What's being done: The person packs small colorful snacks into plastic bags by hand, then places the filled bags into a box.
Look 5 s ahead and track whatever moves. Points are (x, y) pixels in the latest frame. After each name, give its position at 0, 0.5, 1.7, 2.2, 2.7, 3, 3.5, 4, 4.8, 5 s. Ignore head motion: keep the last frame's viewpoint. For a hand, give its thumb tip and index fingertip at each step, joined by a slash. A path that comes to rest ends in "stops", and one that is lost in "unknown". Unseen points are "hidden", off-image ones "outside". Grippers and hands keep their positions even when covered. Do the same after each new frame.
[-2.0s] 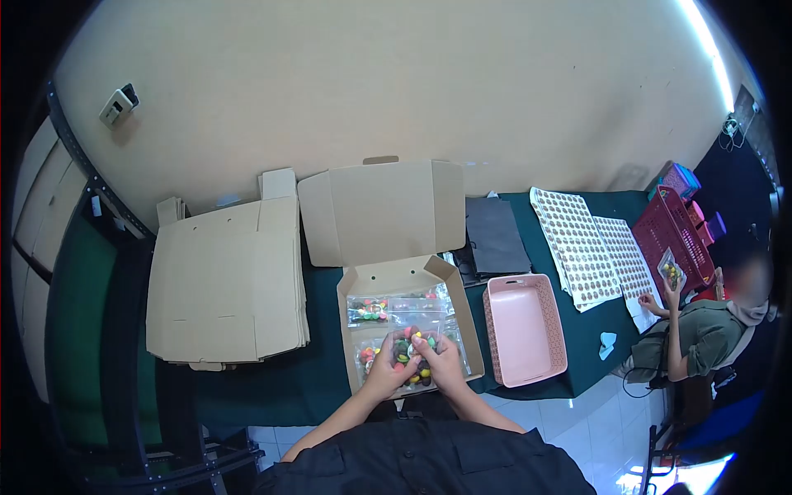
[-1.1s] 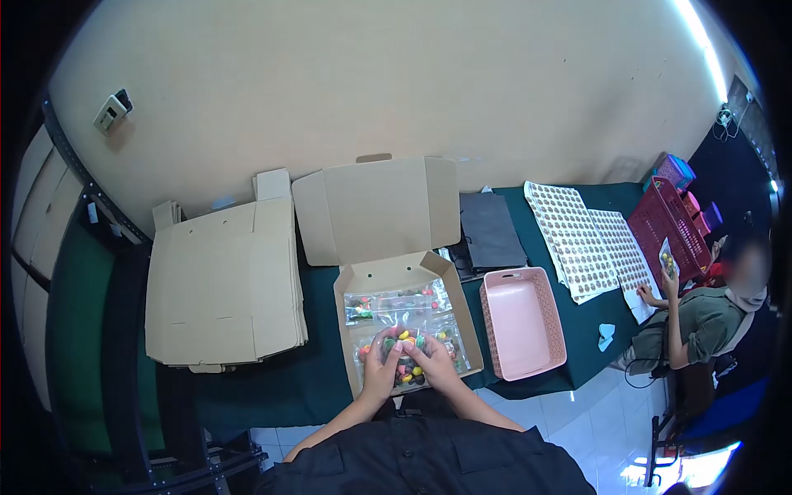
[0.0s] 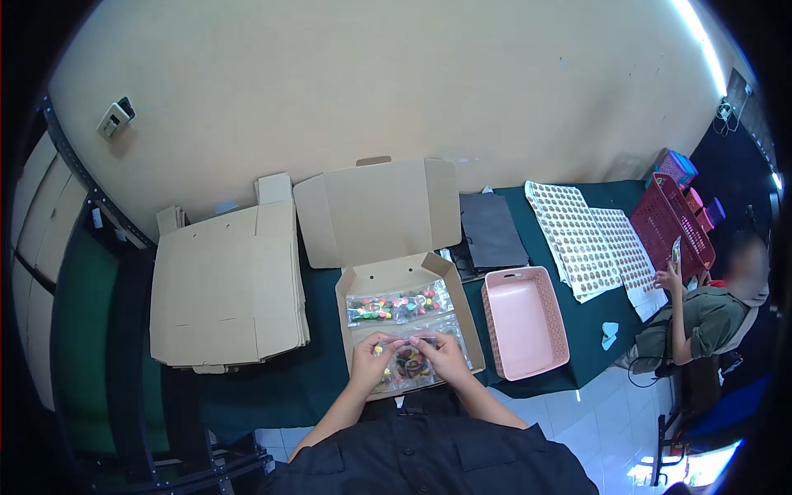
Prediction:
clear zip bag of colorful snacks: (408, 360) (415, 344) (402, 360) (398, 351) (405, 346) (401, 353) (405, 343) (401, 347) (395, 355) (407, 346)
left hand: (399, 348)/(397, 339) (365, 326)/(372, 315) (383, 350)/(393, 342) (378, 338)/(378, 334) (402, 341)/(389, 318) (393, 339)/(393, 336) (382, 339)/(394, 331) (391, 339)/(396, 335) (390, 346)/(384, 339) (382, 347)/(393, 351)
right hand: (416, 341)/(412, 339) (438, 319)/(423, 316) (420, 335)/(407, 342) (418, 331)/(408, 326) (400, 340)/(396, 322) (404, 332)/(400, 329) (423, 319)/(411, 323) (402, 339)/(403, 326) (402, 352)/(411, 373) (414, 340)/(414, 358)

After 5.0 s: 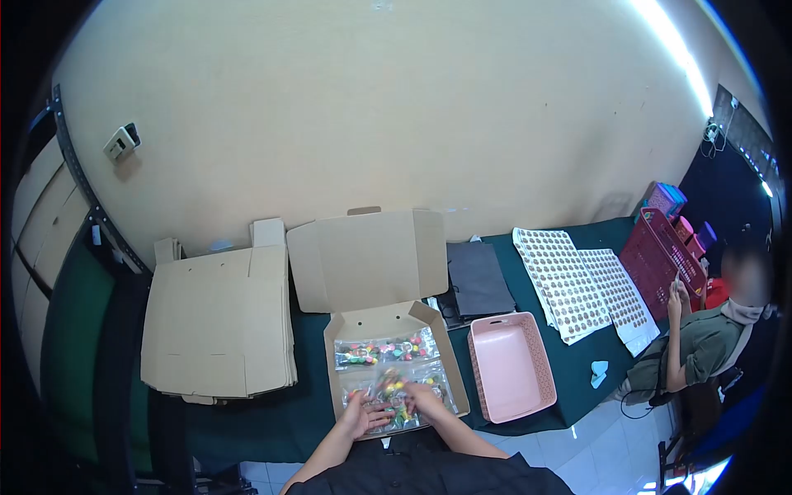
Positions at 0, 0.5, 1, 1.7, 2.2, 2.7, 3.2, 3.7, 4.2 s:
clear zip bag of colorful snacks: (392, 390) (386, 391) (375, 392) (364, 387) (376, 392) (381, 392) (374, 399) (396, 388) (385, 402)
left hand: (367, 391)/(378, 395) (371, 389)/(377, 394) (361, 396)/(366, 408) (366, 388)/(373, 389) (370, 392)/(378, 393) (388, 403)/(384, 396) (367, 387)/(365, 384) (362, 383)/(363, 371) (378, 396)/(375, 386)
right hand: (399, 385)/(399, 402) (398, 381)/(398, 397) (394, 390)/(399, 404) (387, 405)/(390, 420) (382, 393)/(378, 396) (385, 385)/(383, 389) (379, 380)/(374, 384) (405, 373)/(393, 373) (383, 383)/(388, 369)

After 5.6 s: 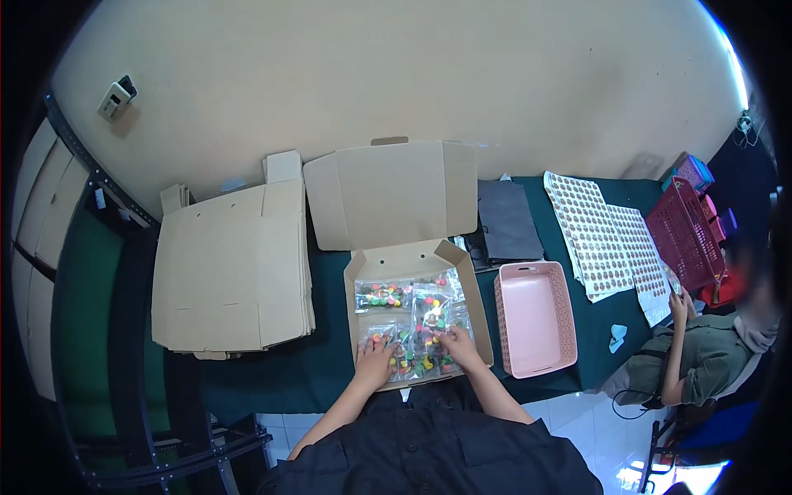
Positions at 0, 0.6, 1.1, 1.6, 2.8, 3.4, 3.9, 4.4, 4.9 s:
clear zip bag of colorful snacks: (432, 318) (415, 350) (422, 341) stops
clear zip bag of colorful snacks: (673, 282) (673, 282) (673, 282) (562, 321) (430, 352) (425, 355) (419, 372) (398, 401) (417, 398)
left hand: (391, 368)/(395, 346) (407, 365)/(401, 339) (403, 363)/(400, 338) (398, 337)/(394, 315) (410, 332)/(414, 319) (408, 338)/(406, 327) (394, 333)/(396, 326) (379, 343)/(382, 335) (388, 339)/(395, 333)
right hand: (436, 335)/(437, 334) (423, 355)/(428, 350) (514, 323)/(512, 315) (551, 324)/(554, 322) (428, 331)/(422, 323) (419, 337)/(414, 329) (420, 333)/(413, 326) (400, 345)/(396, 337) (419, 341)/(409, 340)

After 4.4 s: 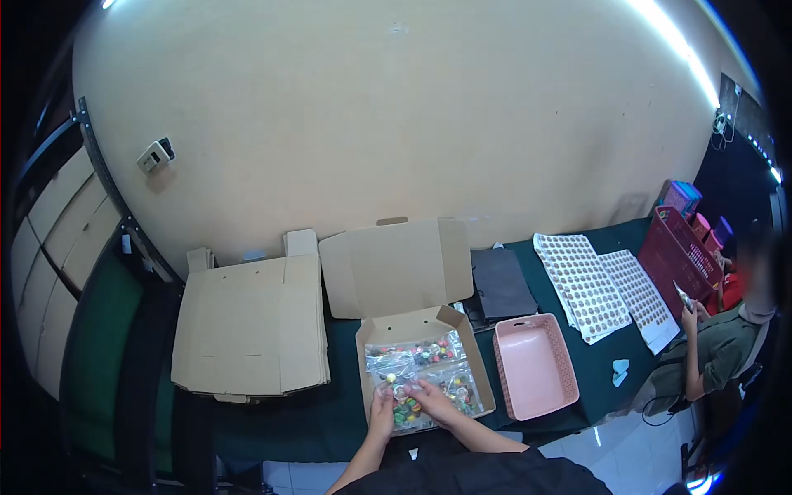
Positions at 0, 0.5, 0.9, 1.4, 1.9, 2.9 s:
clear zip bag of colorful snacks: (398, 390) (414, 388) (464, 348) (493, 338) (416, 341) (349, 344)
left hand: (387, 390)/(390, 385) (396, 386)/(402, 382) (424, 373)/(421, 369) (453, 382)/(438, 365) (417, 380)/(416, 373) (407, 416)/(408, 402)
right hand: (407, 390)/(402, 385) (423, 386)/(414, 386) (448, 371)/(439, 371) (451, 369)/(448, 366) (427, 377)/(422, 377) (417, 401)/(413, 404)

